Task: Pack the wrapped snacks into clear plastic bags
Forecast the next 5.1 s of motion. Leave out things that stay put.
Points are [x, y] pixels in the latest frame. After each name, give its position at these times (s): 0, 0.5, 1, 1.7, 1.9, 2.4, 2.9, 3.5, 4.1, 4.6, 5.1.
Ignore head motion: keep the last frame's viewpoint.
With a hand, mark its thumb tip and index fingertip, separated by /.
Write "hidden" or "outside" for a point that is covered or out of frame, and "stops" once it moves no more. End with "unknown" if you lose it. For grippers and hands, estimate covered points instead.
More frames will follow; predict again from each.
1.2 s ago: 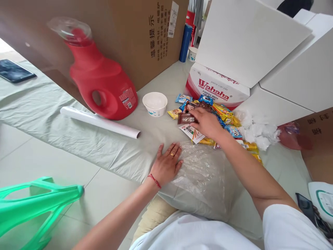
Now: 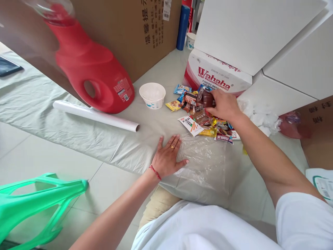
dark brown wrapped snacks: [208, 99] [192, 158] [192, 157] [192, 160] [195, 162] stops
clear plastic bag: [204, 165] [204, 165] [204, 165] [204, 165] [204, 165] [204, 165] [204, 165] [204, 165] [202, 176] stops
left hand: [188, 160]/[183, 140] [187, 168]/[183, 144] [187, 170]/[185, 148] [186, 169]/[185, 147] [186, 170]/[185, 146] [186, 167]/[184, 145] [177, 163]/[174, 143] [179, 161]/[175, 162] [189, 165]/[180, 161] [188, 167]/[176, 166] [182, 168]/[177, 160]
right hand: [206, 109]/[209, 100] [197, 168]/[196, 152] [191, 164]/[193, 151] [198, 167]/[194, 155] [202, 167]/[196, 156] [200, 168]/[197, 157] stops

